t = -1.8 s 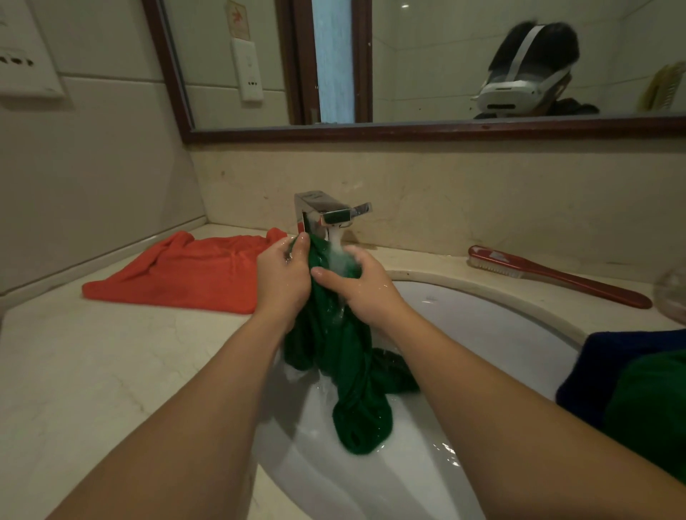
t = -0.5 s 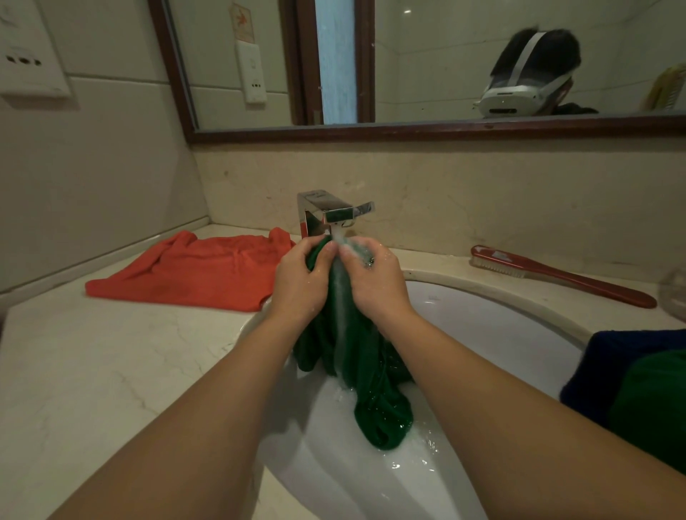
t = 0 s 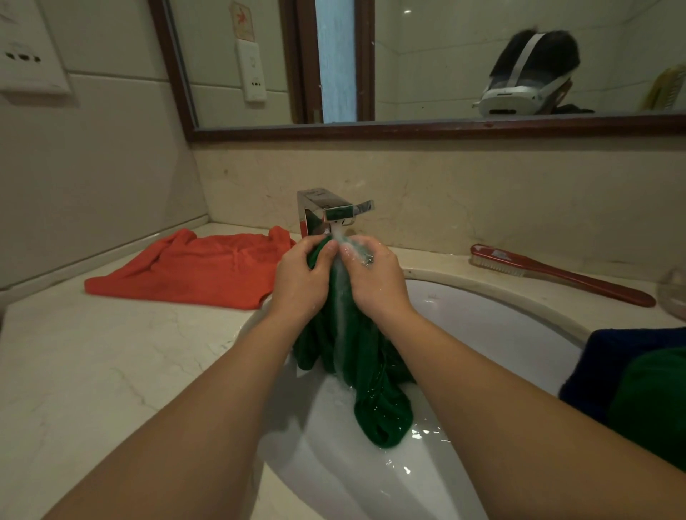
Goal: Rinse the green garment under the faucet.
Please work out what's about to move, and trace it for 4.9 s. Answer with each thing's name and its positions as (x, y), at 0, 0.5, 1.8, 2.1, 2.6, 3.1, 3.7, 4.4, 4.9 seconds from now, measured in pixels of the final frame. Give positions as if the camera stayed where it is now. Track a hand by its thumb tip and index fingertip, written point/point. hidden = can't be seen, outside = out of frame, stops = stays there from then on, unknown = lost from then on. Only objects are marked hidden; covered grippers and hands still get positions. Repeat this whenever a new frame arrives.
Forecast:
green garment: (354, 343) (353, 342) (354, 346) (355, 342) (350, 339) (357, 339) (365, 342) (369, 341) (350, 331)
left hand: (332, 241)/(331, 236) (331, 242)/(330, 236) (329, 247)/(333, 244) (326, 237)/(332, 239) (321, 236)/(327, 233) (335, 242)/(333, 242) (346, 247)/(347, 231) (327, 248)/(339, 250) (304, 228)/(317, 222)
right hand: (343, 240)/(345, 236) (342, 242)/(348, 235) (339, 263)/(344, 250) (352, 244)/(346, 249) (332, 254)/(340, 248) (350, 239)/(350, 240) (355, 234)/(352, 238) (345, 248)/(356, 234) (351, 245)/(348, 234)

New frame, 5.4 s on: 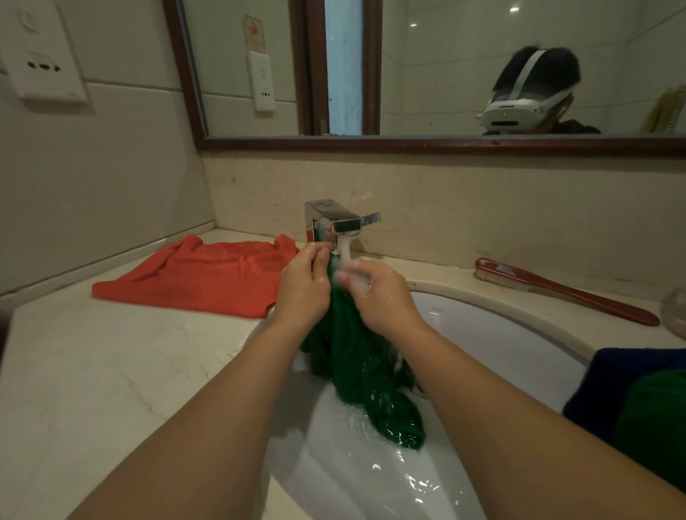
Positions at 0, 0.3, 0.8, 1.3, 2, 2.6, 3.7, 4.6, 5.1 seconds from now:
green garment: (357, 352) (359, 351) (367, 345) (347, 339) (353, 340) (359, 347) (362, 340) (338, 331) (357, 336)
left hand: (322, 250)/(333, 248) (336, 254)/(341, 247) (349, 274)/(353, 257) (325, 249)/(330, 238) (328, 251)/(333, 247) (327, 250)/(335, 245) (352, 261)/(347, 254) (323, 249)/(331, 249) (354, 260)/(353, 243)
right hand: (340, 271)/(334, 264) (359, 262)/(352, 258) (369, 251)/(366, 245) (343, 263)/(348, 248) (358, 258)/(357, 252) (354, 261)/(351, 250) (375, 257)/(370, 245) (343, 263)/(337, 255) (367, 242)/(366, 239)

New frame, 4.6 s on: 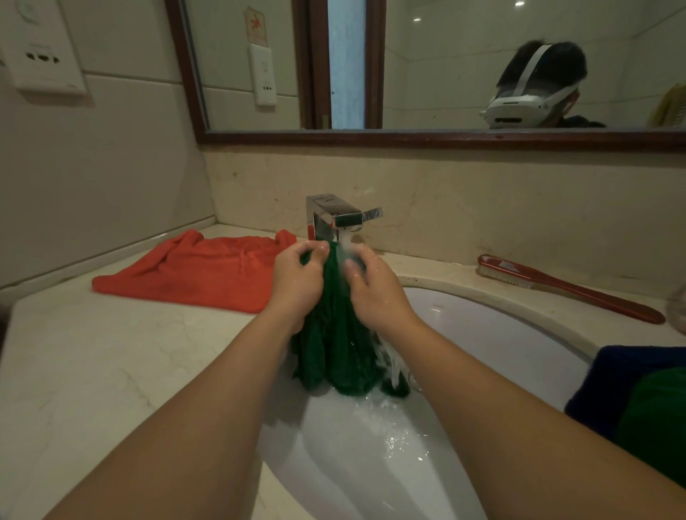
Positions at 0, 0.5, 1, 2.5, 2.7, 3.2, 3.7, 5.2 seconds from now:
green garment: (339, 327) (358, 332) (350, 336) (355, 334) (356, 332) (367, 327) (362, 319) (357, 337)
left hand: (324, 244)/(332, 244) (355, 256)/(355, 238) (325, 242)/(335, 243) (332, 247)/(334, 247) (337, 250)/(338, 248) (343, 250)/(345, 251) (321, 255)/(322, 232) (345, 257)/(349, 251)
right hand: (345, 259)/(338, 250) (368, 237)/(367, 234) (339, 255)/(343, 242) (371, 250)/(366, 247) (376, 246)/(371, 242) (382, 243)/(376, 240) (384, 245)/(373, 242) (360, 252)/(358, 238)

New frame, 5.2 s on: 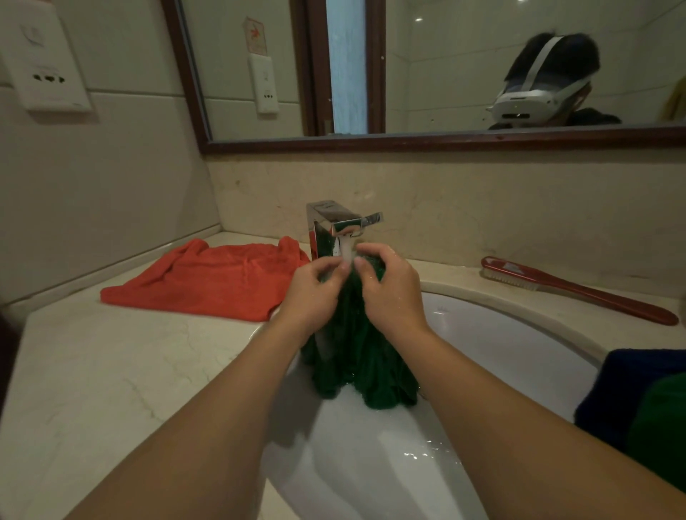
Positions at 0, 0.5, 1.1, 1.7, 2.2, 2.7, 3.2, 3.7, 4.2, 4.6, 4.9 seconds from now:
left hand: (345, 263)/(349, 257) (345, 261)/(342, 252) (354, 259)/(349, 246) (347, 259)/(337, 244) (343, 254)/(342, 249) (332, 254)/(334, 249) (329, 251)/(334, 257) (308, 241)/(315, 245) (311, 241)/(315, 246) (349, 251)/(349, 256) (337, 246)/(344, 254)
right hand: (360, 258)/(357, 244) (357, 260)/(361, 254) (363, 260)/(371, 242) (362, 251)/(357, 248) (353, 253)/(348, 250) (345, 261)/(344, 258) (350, 256)/(347, 251) (340, 255)/(345, 252) (342, 256)/(346, 260) (374, 238)/(370, 245) (352, 244)/(362, 249)

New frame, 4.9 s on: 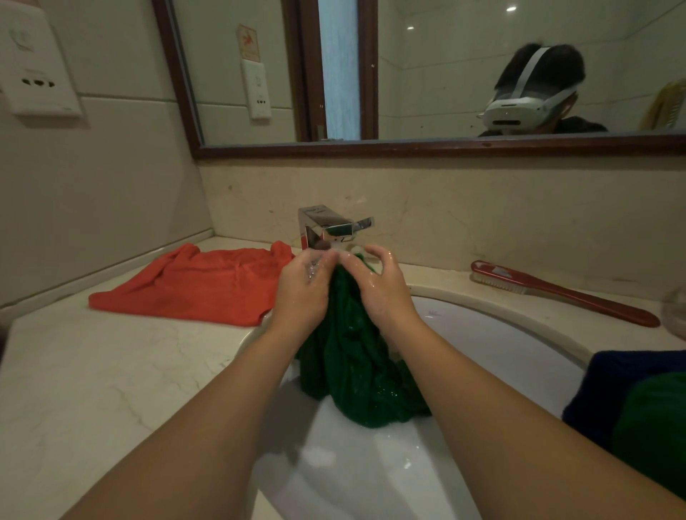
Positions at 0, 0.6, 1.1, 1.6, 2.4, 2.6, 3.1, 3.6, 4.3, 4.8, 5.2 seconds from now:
green garment: (352, 352) (355, 351) (366, 338) (359, 359) (362, 353) (360, 346) (346, 333) (359, 328) (350, 350) (359, 361) (356, 348)
left hand: (328, 251)/(336, 259) (332, 251)/(327, 263) (350, 268)/(346, 275) (313, 254)/(318, 252) (346, 263)/(350, 264) (326, 256)/(334, 254) (301, 248)/(310, 246) (304, 258)/(313, 251) (316, 250)/(319, 250) (343, 272)/(349, 279) (341, 267)/(347, 269)
right hand: (342, 249)/(353, 254) (343, 258)/(343, 267) (373, 238)/(371, 245) (329, 279)/(346, 261) (355, 253)/(355, 251) (357, 256)/(362, 243) (330, 276)/(349, 260) (347, 263)/(358, 253) (349, 260)/(351, 261) (363, 270)/(353, 273) (366, 260)/(349, 261)

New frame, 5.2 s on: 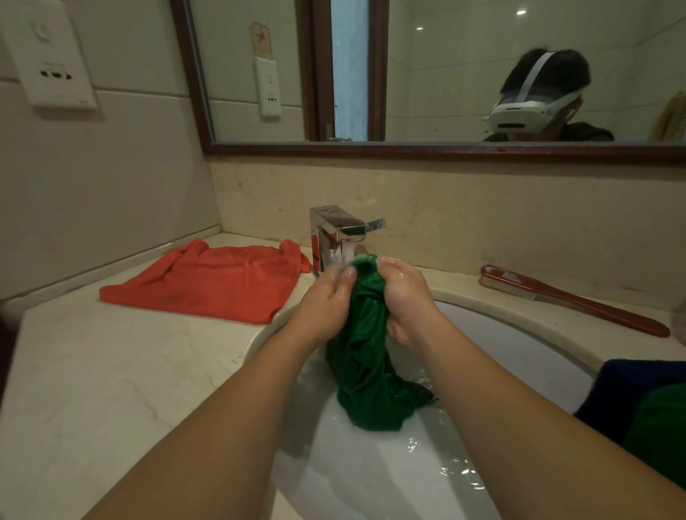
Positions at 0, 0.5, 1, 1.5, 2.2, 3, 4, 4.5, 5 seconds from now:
green garment: (366, 348) (353, 359) (349, 353) (369, 341) (351, 345) (364, 340) (369, 343) stops
left hand: (353, 268)/(358, 270) (325, 257)/(334, 273) (302, 248)/(320, 272) (365, 265)/(356, 259) (313, 248)/(326, 256) (350, 259)/(342, 263) (341, 257)/(347, 257) (339, 259)/(350, 256) (338, 261)/(333, 249)
right hand: (378, 261)/(360, 261) (350, 277)/(346, 278) (336, 284)/(345, 270) (386, 252)/(368, 259) (354, 273)/(353, 268) (393, 247)/(379, 261) (389, 254)/(386, 267) (373, 257)/(371, 266) (370, 260)/(365, 264)

